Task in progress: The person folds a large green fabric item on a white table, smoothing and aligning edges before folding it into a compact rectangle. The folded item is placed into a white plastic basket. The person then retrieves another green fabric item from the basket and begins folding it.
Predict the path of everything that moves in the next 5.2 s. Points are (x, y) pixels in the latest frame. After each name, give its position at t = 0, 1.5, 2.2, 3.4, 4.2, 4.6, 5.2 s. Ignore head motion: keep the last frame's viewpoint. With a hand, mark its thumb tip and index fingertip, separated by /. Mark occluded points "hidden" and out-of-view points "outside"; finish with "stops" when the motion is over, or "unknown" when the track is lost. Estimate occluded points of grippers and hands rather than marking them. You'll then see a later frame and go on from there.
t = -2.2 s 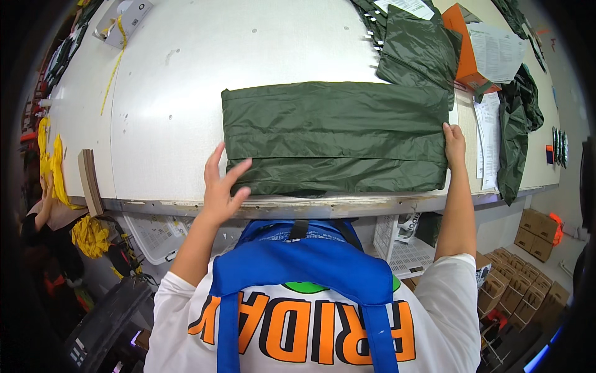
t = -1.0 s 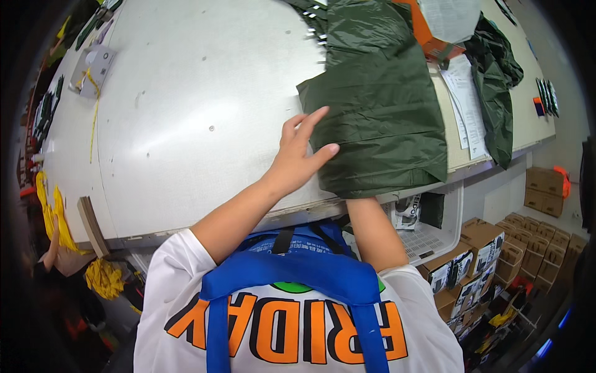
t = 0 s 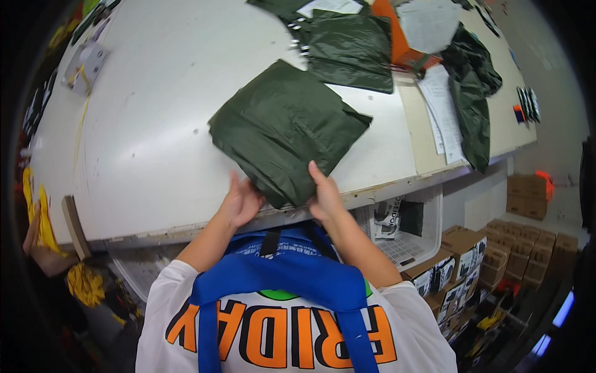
folded dark green rain garment: (289, 131) (236, 164) (241, 218) (332, 156) (298, 148) (288, 156) (281, 176)
dark green zip pouch: (349, 51) (349, 51) (349, 51) (214, 109) (202, 157) (199, 150) (194, 136)
left hand: (228, 167)/(265, 166) (264, 188)/(276, 186) (213, 199)/(216, 193) (188, 171)/(194, 161) (213, 205)/(195, 185) (213, 203)/(217, 194) (209, 196)/(213, 177)
right hand: (317, 160)/(305, 158) (265, 217)/(272, 157) (284, 244)/(285, 190) (350, 191)/(356, 168) (305, 171)/(314, 157) (304, 183)/(310, 160) (298, 185)/(302, 166)

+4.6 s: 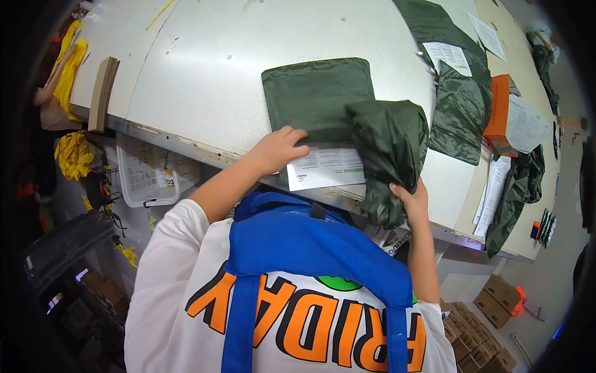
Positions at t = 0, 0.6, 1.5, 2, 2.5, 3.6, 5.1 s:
folded dark green rain garment: (389, 157) (371, 168) (352, 195) (374, 175) (382, 162) (342, 171) (329, 164)
dark green zip pouch: (315, 98) (338, 87) (343, 89) (395, 91) (408, 85) (351, 114) (349, 98)
left hand: (293, 154)/(303, 148) (318, 149)/(335, 134) (379, 155)/(382, 154) (330, 144)/(328, 100) (338, 142)/(348, 114) (324, 168)/(319, 126) (324, 160)/(322, 125)
right hand: (393, 187)/(403, 171) (384, 185)/(392, 171) (367, 166)/(387, 145) (395, 152)/(388, 137) (413, 137)/(401, 127) (370, 158)/(370, 148) (326, 135)/(335, 117)

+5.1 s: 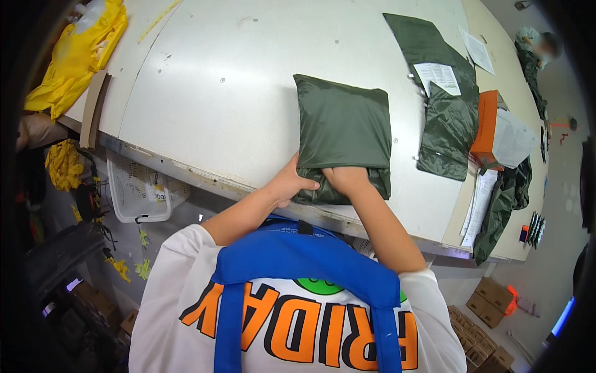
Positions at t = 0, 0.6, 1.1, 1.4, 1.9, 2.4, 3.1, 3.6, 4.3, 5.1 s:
dark green zip pouch: (343, 131) (336, 155) (330, 176) (331, 177) (328, 177) (330, 179) (335, 188) (341, 186) (330, 189) (339, 191)
left hand: (318, 187)/(314, 151) (294, 139)/(322, 117) (308, 163)/(296, 131) (318, 152)/(305, 137) (317, 157)/(309, 140) (306, 146)/(313, 148) (306, 158)/(316, 160) (323, 173)/(320, 166) (311, 147)/(311, 140) (315, 159)/(316, 152)
right hand: (318, 162)/(327, 143) (325, 173)/(328, 151) (332, 135)/(347, 122) (331, 142)/(341, 132) (323, 137)/(324, 125) (336, 148)/(333, 133) (339, 162)/(336, 143) (348, 165)/(346, 155) (344, 170)/(342, 152) (329, 153)/(336, 149)

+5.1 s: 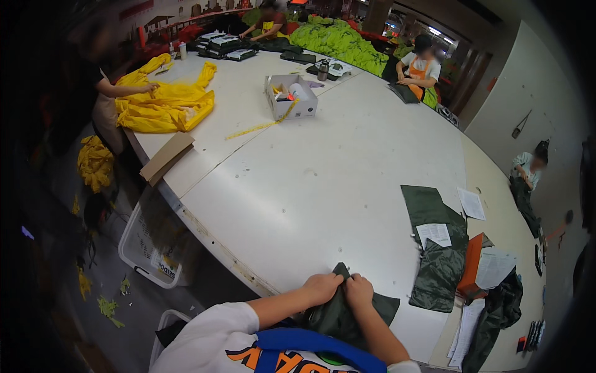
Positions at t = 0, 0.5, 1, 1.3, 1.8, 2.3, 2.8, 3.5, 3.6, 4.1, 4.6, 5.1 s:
dark green zip pouch: (346, 312) (358, 296) (362, 295) (359, 295) (359, 291) (355, 292) (357, 294) (362, 291) (362, 293) (365, 295) (368, 291) (363, 286)
left hand: (335, 285)/(337, 281) (324, 279)/(324, 274) (319, 294)/(316, 294) (323, 293)/(320, 293) (322, 299)/(318, 297) (327, 281)/(325, 270) (343, 281)/(340, 279) (346, 287)/(347, 281) (344, 285)/(346, 279) (345, 282)/(347, 280) (342, 284)/(340, 278) (333, 296)/(330, 295)
right hand: (345, 285)/(350, 284) (313, 319)/(321, 290) (331, 305)/(326, 292) (336, 305)/(332, 283) (327, 301)/(330, 292) (329, 293)/(342, 262) (333, 292)/(340, 281) (334, 299)/(350, 277) (338, 297)/(353, 277) (329, 317)/(329, 313) (336, 304)/(341, 302) (337, 293)/(343, 292)

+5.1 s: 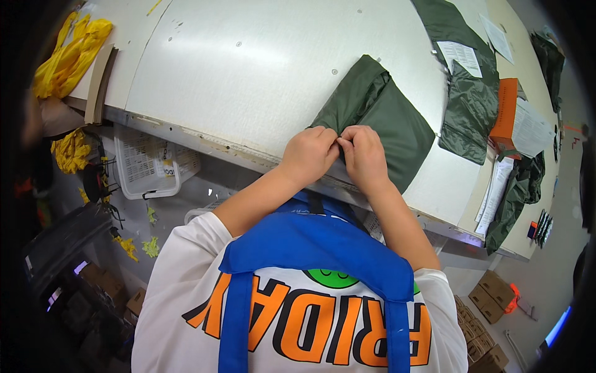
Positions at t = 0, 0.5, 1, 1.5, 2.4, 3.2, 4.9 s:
dark green zip pouch: (377, 126) (365, 135) (345, 148) (344, 148) (343, 151) (341, 149) hidden
left hand: (336, 144)/(330, 144) (317, 167)/(313, 167) (294, 188)/(290, 185) (293, 191)/(289, 188) (339, 129)/(337, 97) (331, 124)/(334, 96) (277, 236)/(268, 233)
right hand: (341, 140)/(348, 139) (348, 113)/(353, 111) (329, 130)/(335, 128) (351, 99)/(358, 99) (349, 96)/(355, 92) (343, 109)/(349, 109) (371, 239)/(371, 233)

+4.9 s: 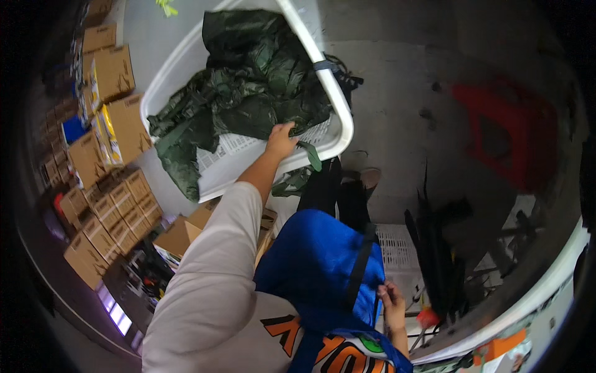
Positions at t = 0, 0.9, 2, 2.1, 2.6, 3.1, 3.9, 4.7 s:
dark green hooded rain jacket: (244, 114) (188, 227) hidden hidden hidden (562, 284) hidden hidden
left hand: (297, 141)/(292, 124) outside/(317, 367) unknown
right hand: (383, 291)/(385, 282) (250, 226)/(264, 212) unknown

